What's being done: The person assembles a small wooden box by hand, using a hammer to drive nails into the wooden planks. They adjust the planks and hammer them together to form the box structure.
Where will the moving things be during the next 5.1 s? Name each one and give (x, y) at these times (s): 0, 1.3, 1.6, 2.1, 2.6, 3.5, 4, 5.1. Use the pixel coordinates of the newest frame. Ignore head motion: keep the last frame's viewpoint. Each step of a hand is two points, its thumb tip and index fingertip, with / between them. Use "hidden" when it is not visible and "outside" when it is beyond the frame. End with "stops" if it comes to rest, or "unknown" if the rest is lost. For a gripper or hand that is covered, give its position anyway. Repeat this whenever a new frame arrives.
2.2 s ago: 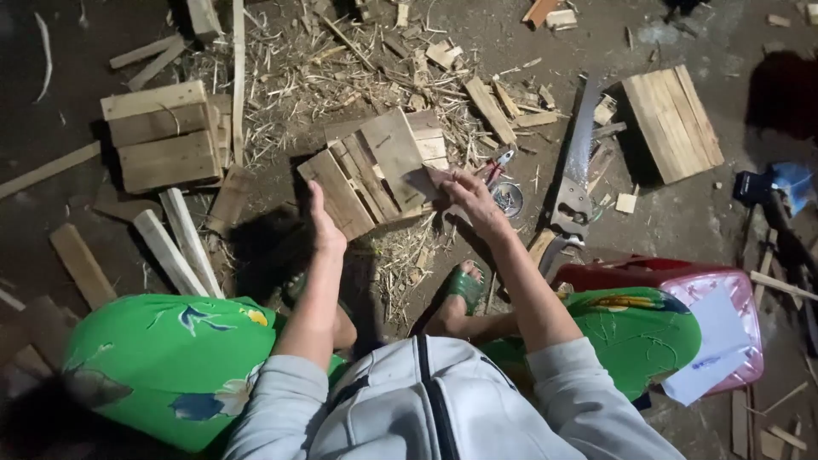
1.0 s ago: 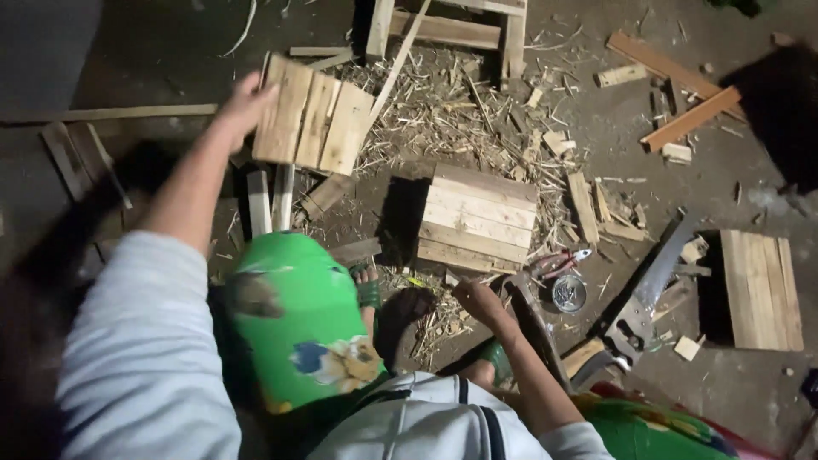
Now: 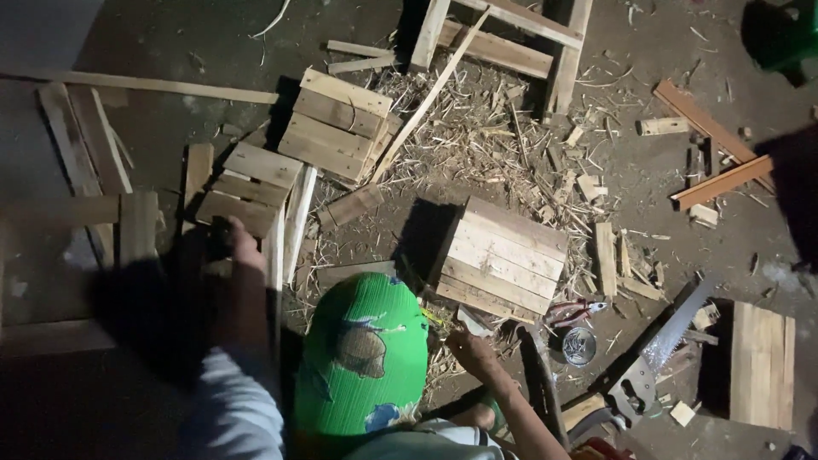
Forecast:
wooden panel of wide planks: (334, 124) (239, 178) stops
partly built wooden box: hidden (324, 125) (324, 125) (333, 104) (353, 71) (455, 249) (502, 275) (483, 243)
left hand: (250, 230)/(228, 219) (226, 203)/(227, 214) (340, 176)/(330, 174) (325, 128)/(335, 137) (303, 100)/(320, 104) (467, 218)/(491, 197) (498, 244)/(502, 217) (490, 233)/(450, 206)
right hand: (450, 338)/(448, 346) (445, 340)/(444, 344) (447, 339)/(445, 346) (446, 342)/(443, 347) (453, 301)/(446, 297) (526, 283)/(515, 263) (575, 296)/(603, 271) (516, 362)/(535, 358)

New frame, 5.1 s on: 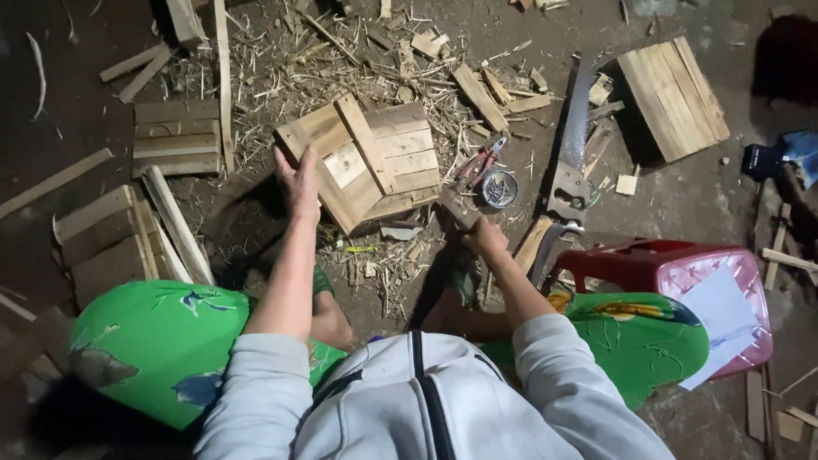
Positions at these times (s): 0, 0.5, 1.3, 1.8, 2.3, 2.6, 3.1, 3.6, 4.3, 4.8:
partly built wooden box: (337, 162) (337, 163) (348, 145) (382, 149) (396, 151) (401, 176) (420, 188) (400, 192) (361, 140) (371, 151)
claw hammer: (465, 217) (477, 192) (425, 170) (465, 134) (463, 132) (440, 152) (474, 160) (463, 172) (434, 157) (445, 137)
left hand: (314, 149)/(277, 149) (301, 159)/(276, 166) (335, 137)/(300, 129) (380, 169)/(368, 143) (386, 181)/(387, 152) (406, 204)/(398, 166) (404, 205)/(383, 185) (373, 197)/(371, 198) (342, 172)/(333, 176) (357, 189)/(348, 206)
right hand: (461, 240)/(477, 227) (477, 221)/(489, 205) (421, 200)/(434, 179) (448, 165)/(464, 133) (448, 162)/(465, 128) (434, 179)/(445, 148) (456, 169)/(460, 166) (448, 183)/(455, 180) (424, 176)/(438, 152) (427, 165)/(445, 131)

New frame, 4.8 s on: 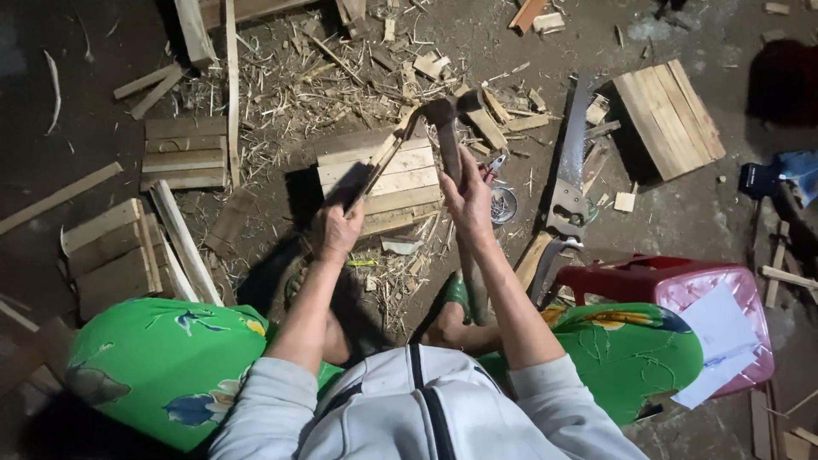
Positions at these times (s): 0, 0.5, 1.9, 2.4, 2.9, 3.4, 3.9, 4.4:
partly built wooden box: (377, 166) (388, 151) (386, 160) (380, 152) (382, 157) (378, 161) (393, 172) (398, 171)
claw hammer: (450, 153) (459, 149) (473, 166) (458, 178) (474, 152) (462, 157) (471, 174) (470, 177)
left hand: (363, 203)/(353, 219) (360, 213)/(357, 216) (377, 211)/(383, 177) (376, 202)/(380, 167) (375, 204)/(382, 177) (373, 212)/(378, 184) (394, 222)/(400, 194) (400, 226)/(402, 199)
right hand: (432, 180)/(450, 148) (453, 174)/(452, 166) (457, 177)/(459, 188) (447, 184)/(456, 189) (452, 163)/(463, 173) (449, 170)/(453, 173) (458, 184)/(466, 190) (458, 186)/(468, 189)

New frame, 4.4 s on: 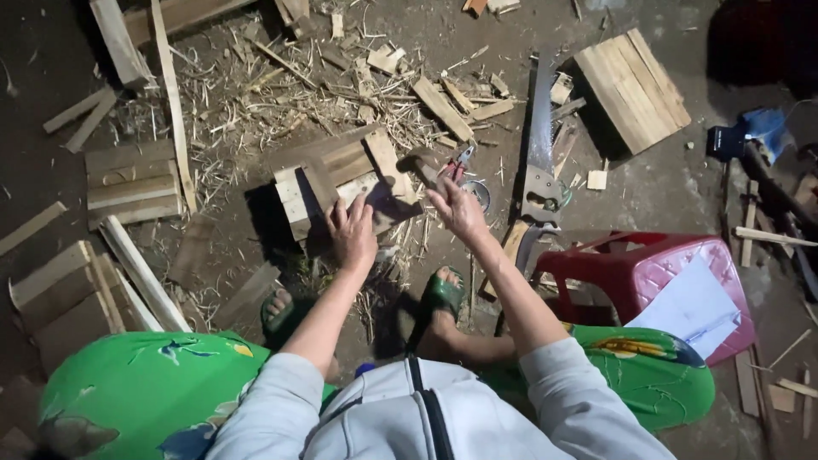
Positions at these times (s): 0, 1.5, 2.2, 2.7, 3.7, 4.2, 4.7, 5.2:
partly built wooden box: (360, 183) (370, 197) (342, 177) (340, 179) (346, 181) (344, 185) (345, 194) (349, 191)
claw hammer: (433, 183) (421, 215) (415, 208) (410, 211) (409, 207) (416, 192) (416, 204) (442, 178)
left hand: (371, 239)/(368, 212) (348, 190)/(327, 194) (311, 195)/(310, 195) (312, 196)/(292, 200) (310, 197)/(306, 205) (313, 201)/(303, 206) (323, 201)/(305, 209) (323, 201)/(313, 195)
right hand: (422, 195)/(434, 194) (413, 224)/(423, 219) (405, 219)/(420, 219) (401, 223)/(414, 220) (395, 218)/(408, 216) (400, 206)/(416, 203) (406, 211)/(420, 205) (411, 194)/(427, 198)

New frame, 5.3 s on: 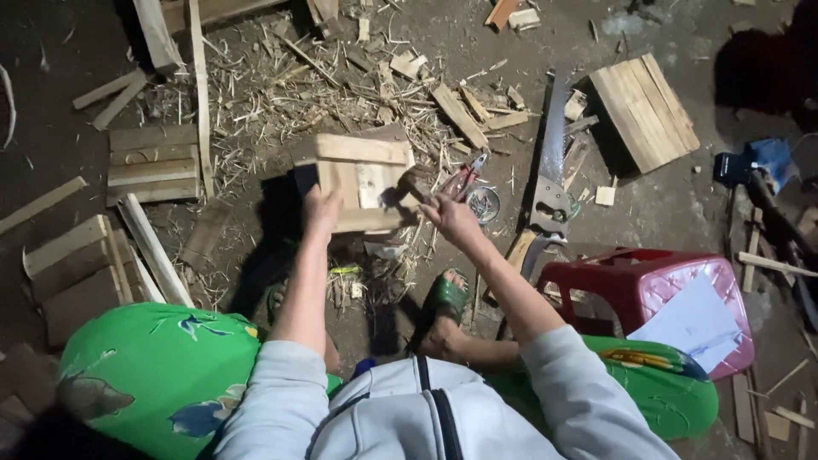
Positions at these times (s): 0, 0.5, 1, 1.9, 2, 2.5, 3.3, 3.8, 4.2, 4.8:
partly built wooden box: (364, 181) (382, 158) (401, 186) (359, 151) (366, 148) (350, 164) (350, 173) stops
claw hammer: (427, 199) (471, 166) (479, 150) (439, 179) (452, 171) (410, 196) (412, 170) (413, 163) (394, 170) (375, 190)
left hand: (339, 190)/(328, 185) (352, 185)/(343, 181) (393, 210)/(386, 167) (351, 185)/(345, 165) (355, 185)/(350, 166) (342, 177)/(314, 169) (330, 184)/(304, 176) (332, 186)/(292, 158) (330, 191)/(294, 164) (332, 188)/(303, 168)
right hand: (413, 203)/(427, 203) (450, 174)/(459, 184) (451, 158)/(465, 159) (419, 191)/(431, 196) (431, 182)/(442, 192) (401, 212)/(413, 202) (387, 185)/(398, 186) (392, 178)/(402, 179) (376, 184)/(392, 192) (361, 202)/(380, 198)

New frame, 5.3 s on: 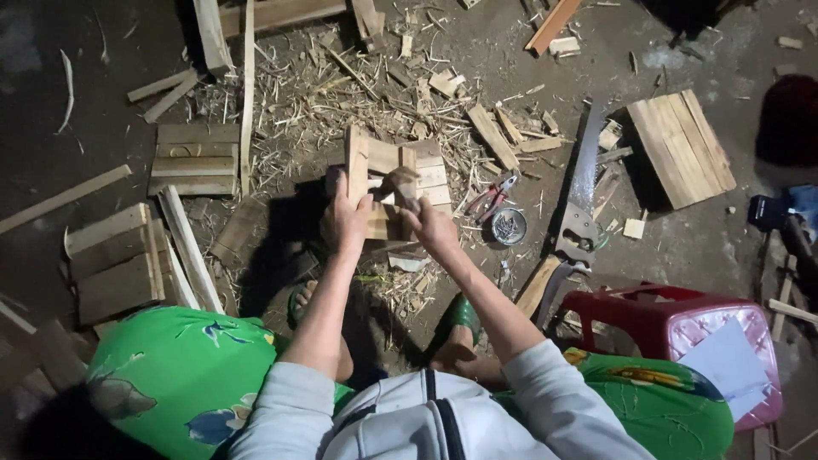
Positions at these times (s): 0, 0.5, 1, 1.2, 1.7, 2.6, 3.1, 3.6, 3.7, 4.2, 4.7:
partly built wooden box: (381, 183) (423, 170) (431, 186) (427, 186) (455, 197) (432, 199) (425, 174) (370, 201) (365, 204) (357, 205) (352, 209)
claw hammer: (409, 203) (454, 183) (463, 181) (458, 181) (499, 194) (480, 215) (455, 183) (423, 187) (414, 188) (380, 195) (362, 204)
short pale wooden plank: hidden (393, 184) (402, 178) (387, 182) (339, 189) (271, 215) (270, 222) stops
left hand: (369, 198)/(344, 176) (439, 228)/(426, 192) (415, 186)/(402, 163) (393, 183)/(386, 159) (298, 205)/(286, 192) (263, 242)/(258, 254) (446, 235)/(424, 191) (338, 210)/(331, 197) (332, 208)/(326, 203) (321, 214)/(317, 214) (320, 217)/(309, 218)
right hand: (398, 220)/(412, 218) (429, 189)/(451, 193) (432, 191)/(456, 188) (431, 190)/(456, 184) (479, 199)/(489, 198) (463, 210)/(467, 207) (432, 191)/(447, 198) (416, 195)/(417, 193) (405, 203)/(409, 198) (381, 216)/(388, 198) (360, 233)/(369, 203)

